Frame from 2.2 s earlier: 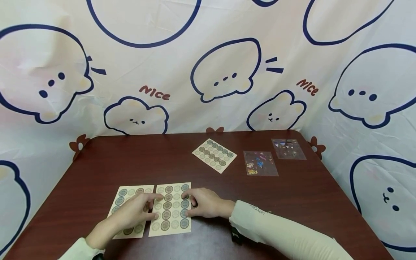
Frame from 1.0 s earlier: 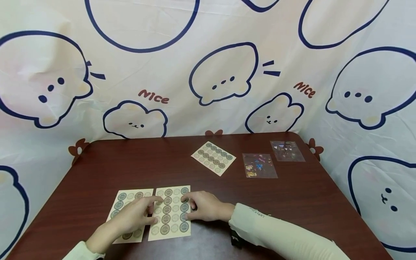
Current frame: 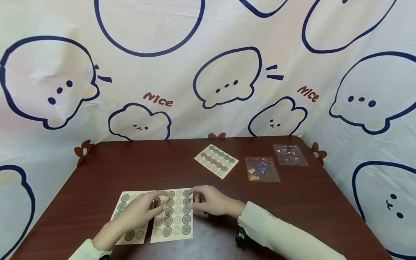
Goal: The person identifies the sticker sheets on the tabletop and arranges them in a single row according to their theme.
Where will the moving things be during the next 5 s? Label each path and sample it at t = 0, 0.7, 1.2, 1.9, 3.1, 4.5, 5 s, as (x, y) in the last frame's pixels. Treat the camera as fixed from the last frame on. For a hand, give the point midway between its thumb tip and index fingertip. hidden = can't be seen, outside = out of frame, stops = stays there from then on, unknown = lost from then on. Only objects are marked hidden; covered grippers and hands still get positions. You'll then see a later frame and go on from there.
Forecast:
left hand: (165, 200) (174, 192) (182, 185) (191, 178) (201, 163) (204, 162) (204, 165)
right hand: (184, 201) (192, 192) (196, 184) (204, 176) (214, 162) (220, 155) (221, 157)

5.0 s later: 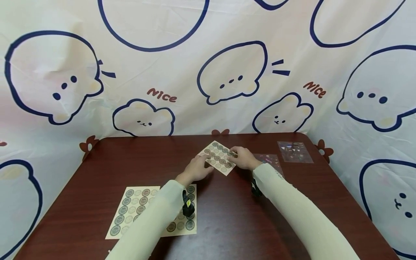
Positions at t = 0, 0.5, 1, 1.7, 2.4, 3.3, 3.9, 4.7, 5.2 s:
cream sheet of round stickers: (220, 157) (219, 162) (218, 164) stops
right hand: (224, 154) (224, 158) (223, 164) (220, 167) (220, 167) (221, 166) stops

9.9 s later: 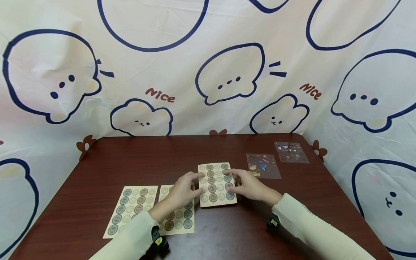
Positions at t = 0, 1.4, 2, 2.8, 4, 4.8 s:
cream sheet of round stickers: (216, 184) (217, 197) (217, 202) stops
left hand: (201, 182) (202, 194) (201, 200) stops
right hand: (220, 180) (222, 194) (221, 199) (222, 203) stops

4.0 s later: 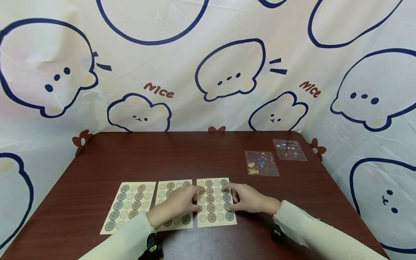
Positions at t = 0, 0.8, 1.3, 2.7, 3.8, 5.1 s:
left hand: (200, 200) (200, 199) (200, 199) (204, 186) (219, 177) (232, 172)
right hand: (219, 200) (219, 200) (219, 199) (228, 185) (243, 171) (261, 161)

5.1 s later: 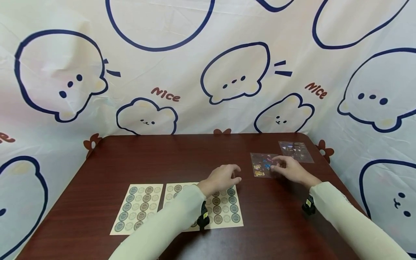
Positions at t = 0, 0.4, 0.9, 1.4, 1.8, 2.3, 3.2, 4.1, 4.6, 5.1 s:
clear sheet of colorful shiny stickers: (267, 165) (268, 165) (266, 165) (260, 166) (255, 167) (251, 168) stops
left hand: (237, 174) (241, 175) (239, 174) (240, 170) (240, 169) (240, 170) (239, 170) (238, 170) (237, 171) (238, 164)
right hand: (267, 163) (270, 165) (268, 167) (264, 168) (259, 169) (256, 170) (258, 166) stops

